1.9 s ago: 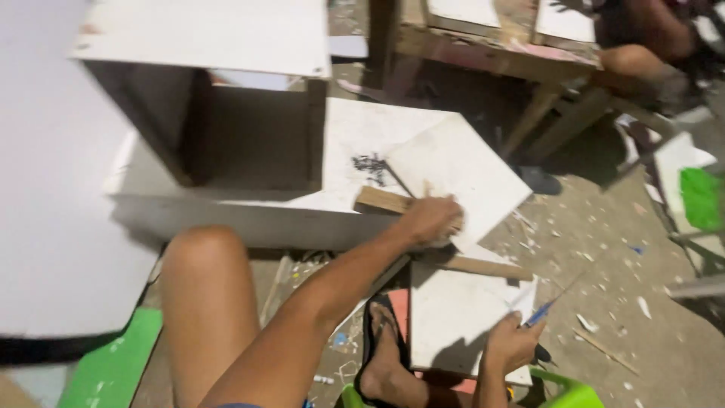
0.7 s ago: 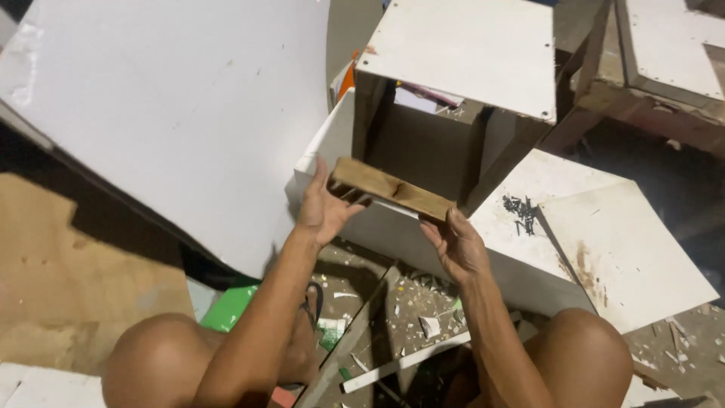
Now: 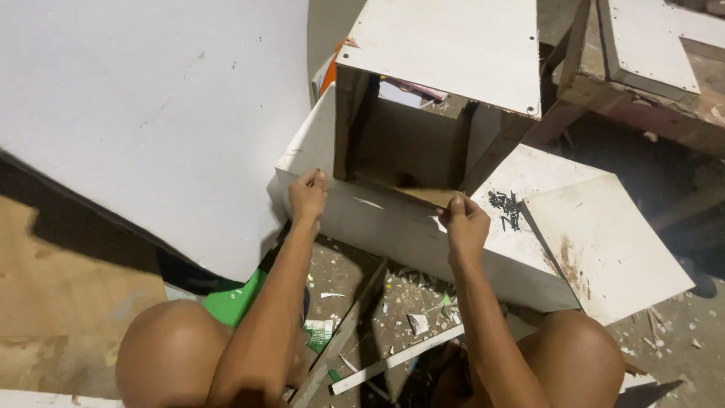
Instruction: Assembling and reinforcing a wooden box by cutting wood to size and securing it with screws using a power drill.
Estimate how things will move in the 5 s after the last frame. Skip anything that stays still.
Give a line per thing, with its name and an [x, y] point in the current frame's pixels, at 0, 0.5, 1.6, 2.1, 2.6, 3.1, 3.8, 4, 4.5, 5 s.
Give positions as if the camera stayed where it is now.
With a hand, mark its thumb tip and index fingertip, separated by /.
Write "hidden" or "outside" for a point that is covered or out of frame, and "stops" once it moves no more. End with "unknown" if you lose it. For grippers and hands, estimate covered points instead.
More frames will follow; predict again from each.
short wooden batten: [406, 190] [402, 180] [404, 191] [409, 191] [406, 186] [403, 177] [390, 168] [406, 173] [401, 182] [407, 178]
white wood-framed open box: [431, 96] [431, 96] [431, 96] [431, 96] [431, 96] [444, 120] [438, 114] [438, 116] [427, 112] [429, 109]
left hand: [324, 172]/[317, 171] [360, 182]/[358, 174] [365, 196]/[360, 192] [368, 191]/[362, 188] [369, 187]/[360, 185] [369, 173]/[365, 179] [360, 168]/[357, 165] [370, 166]/[367, 169] [366, 183]/[361, 181] [378, 168]/[373, 169]
right hand: [455, 197]/[456, 197] [435, 200]/[440, 211] [447, 210]/[450, 207] [463, 206]/[465, 210] [474, 186]/[494, 180] [490, 162]/[507, 146] [471, 161]/[487, 146] [470, 161]/[486, 144] [455, 204]/[450, 187] [443, 199]/[470, 179]

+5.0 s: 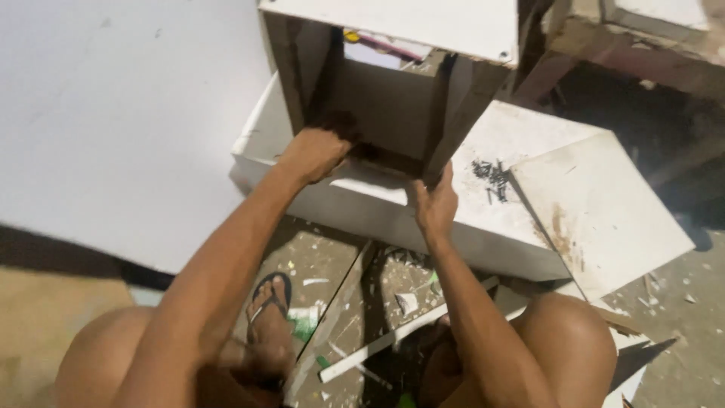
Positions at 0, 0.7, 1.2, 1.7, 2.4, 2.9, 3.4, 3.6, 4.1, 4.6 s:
short wooden batten: [376, 159] [388, 168] [375, 163] [372, 168] [358, 173] [367, 185] [347, 179] [355, 182] [365, 187] [403, 188]
white wood-framed open box: [383, 77] [381, 72] [365, 72] [366, 73] [397, 95] [405, 106] [397, 99] [403, 103] [409, 101] [406, 91]
left hand: [343, 149]/[337, 151] [311, 135]/[299, 119] [291, 133]/[293, 125] [293, 139]/[287, 133] [311, 164]/[305, 131] [316, 151]/[307, 135] [312, 158]/[304, 142] [308, 168]/[294, 146] [317, 189]/[305, 182] [325, 178]/[294, 136]
right hand: [418, 181]/[448, 156] [327, 156]/[325, 154] [328, 140]/[330, 148] [311, 154]/[312, 158] [312, 154]/[323, 155] [308, 178]/[320, 173] [335, 186]/[343, 144] [353, 189]/[356, 157] [378, 191]/[382, 177] [345, 176]/[349, 179]

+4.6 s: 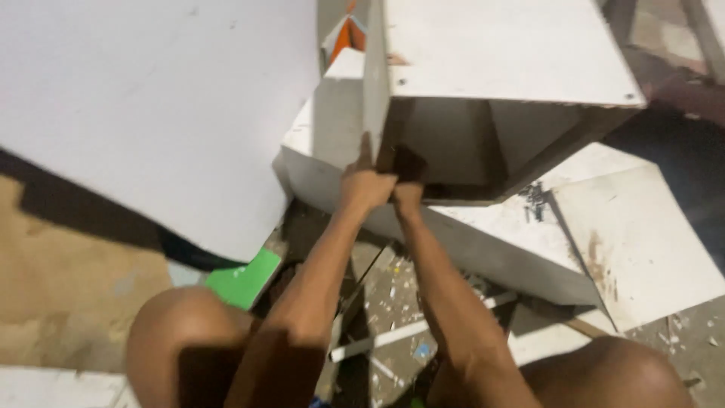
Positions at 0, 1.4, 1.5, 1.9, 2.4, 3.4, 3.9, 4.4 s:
short wooden batten: [444, 193] [434, 188] [438, 176] [477, 91] [497, 65] [491, 72] [442, 60] [435, 77]
white wood-framed open box: [481, 100] [462, 100] [463, 89] [476, 63] [468, 66] [459, 67] [458, 64] [458, 75]
left hand: [390, 174]/[362, 131] [386, 174]/[363, 196] [381, 163]/[363, 189] [380, 45]/[363, 69] [476, 98]/[439, 30] [454, 106]/[411, 79] outside unknown
right hand: [388, 175]/[391, 179] [493, 194]/[506, 188] [494, 194]/[508, 185] [567, 113]/[587, 94] outside outside [482, 117]/[499, 77] [466, 123]/[504, 89]

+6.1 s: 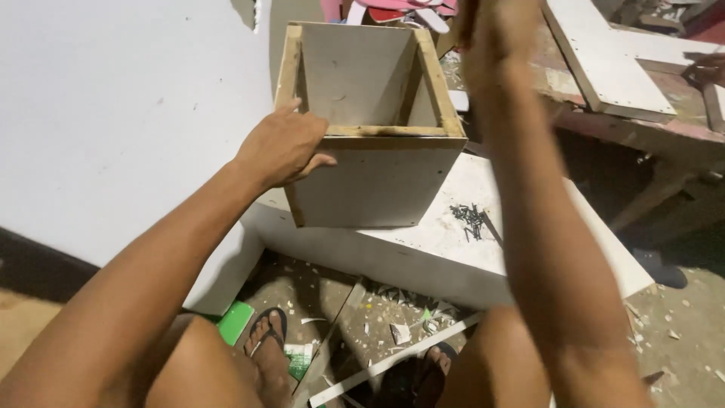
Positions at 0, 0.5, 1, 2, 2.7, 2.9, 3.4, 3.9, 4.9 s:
short wooden batten: [379, 131] [364, 132] [357, 70] hidden hidden hidden [354, 83] [341, 125] [350, 128]
white wood-framed open box: [365, 130] [358, 135] [354, 116] [357, 137] [355, 139] [354, 140] [348, 134] [341, 132] [347, 133]
left hand: [334, 163]/[312, 137] [318, 152]/[295, 99] [275, 81]/[255, 51] [280, 76]/[278, 79] [280, 75]/[279, 81] [279, 74]/[278, 84] [266, 68]/[270, 95] [273, 109]/[254, 100] [274, 94]/[284, 92]

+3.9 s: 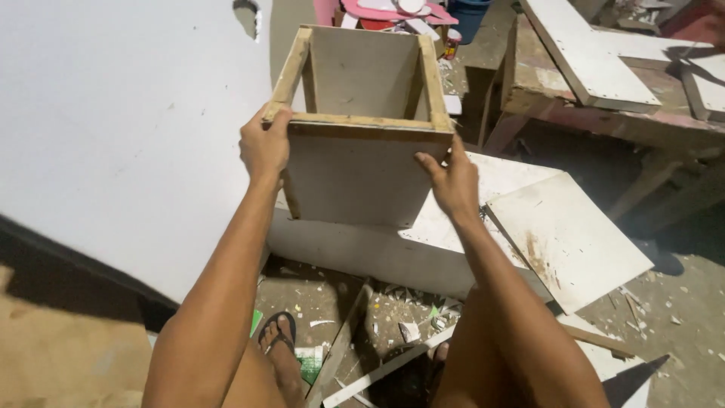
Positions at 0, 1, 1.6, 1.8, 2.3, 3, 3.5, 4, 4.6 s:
short wooden batten: [360, 120] [371, 122] [371, 118] [383, 125] [380, 126] [355, 95] [368, 65] [399, 122] [405, 125]
white wood-framed open box: [360, 127] [368, 127] [359, 120] [373, 126] [369, 129] [360, 120] [370, 104] [386, 125] [389, 130]
left hand: [293, 108]/[271, 102] [294, 93]/[300, 93] [294, 97]/[298, 86] [303, 110]/[302, 98] [191, 94]/[250, 79] [251, 60]/[286, 68] [275, 41]/[291, 53] [344, 110]/[329, 78] [385, 149]/[351, 135]
right hand: [417, 151]/[445, 124] [451, 153]/[460, 145] [325, 27]/[328, 53] [334, 5]/[328, 39] outside/[441, 12] [424, 124]/[449, 93] [436, 82]/[454, 55] [461, 136]/[470, 112] [461, 149]/[463, 141]

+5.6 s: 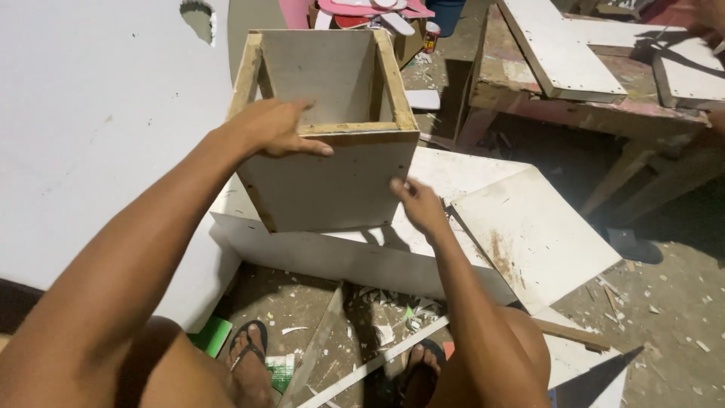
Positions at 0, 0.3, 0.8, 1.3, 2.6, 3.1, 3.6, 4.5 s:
short wooden batten: [340, 128] [329, 128] hidden hidden [326, 107] [333, 124] [307, 131] [307, 131]
white wood-framed open box: [325, 134] [321, 133] [325, 148] [328, 160] [311, 122] [319, 132] [317, 138] [317, 138]
yellow and black cordless drill: hidden outside outside outside hidden hidden outside [579, 296]
left hand: [331, 155]/[308, 123] [322, 153]/[280, 147] unknown
right hand: [393, 183]/[397, 181] [445, 214]/[453, 208] outside [567, 399]/[575, 396] [570, 179]/[574, 158] unknown

